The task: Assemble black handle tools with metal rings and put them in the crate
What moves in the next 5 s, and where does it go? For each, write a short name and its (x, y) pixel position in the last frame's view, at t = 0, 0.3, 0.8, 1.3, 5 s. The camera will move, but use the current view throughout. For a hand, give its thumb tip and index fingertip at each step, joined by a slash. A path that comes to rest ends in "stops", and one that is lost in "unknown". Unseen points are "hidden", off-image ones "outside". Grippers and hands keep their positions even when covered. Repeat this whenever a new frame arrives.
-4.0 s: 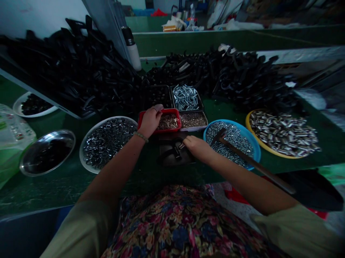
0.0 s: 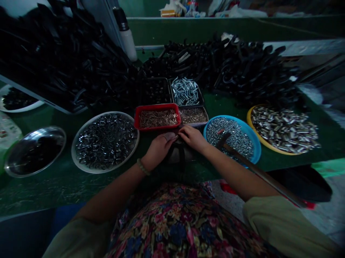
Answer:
left hand: (174, 139)/(176, 139) (175, 143)/(175, 142) (174, 148)/(177, 144) (174, 154)/(176, 146) (179, 143)/(181, 141)
right hand: (179, 134)/(179, 134) (179, 135)/(179, 135) (180, 133)/(179, 134) (190, 137)/(187, 132) unknown

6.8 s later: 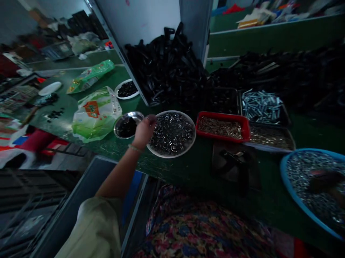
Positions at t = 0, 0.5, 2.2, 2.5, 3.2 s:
wooden-handled hammer: (321, 196) outside stops
black handle tool with metal fitting: (236, 162) (237, 165) hidden hidden (133, 151)
left hand: (157, 127)/(157, 123) (140, 121)/(139, 123) unknown

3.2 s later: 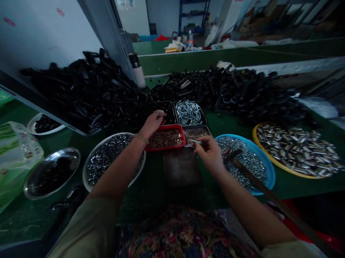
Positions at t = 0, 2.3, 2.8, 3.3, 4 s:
silver metal bolt: (195, 141) hidden hidden (189, 180) (276, 186)
left hand: (163, 119)/(167, 117) (119, 154)/(120, 149) (112, 151)/(113, 150) (197, 196)/(193, 168) (229, 156)/(233, 153)

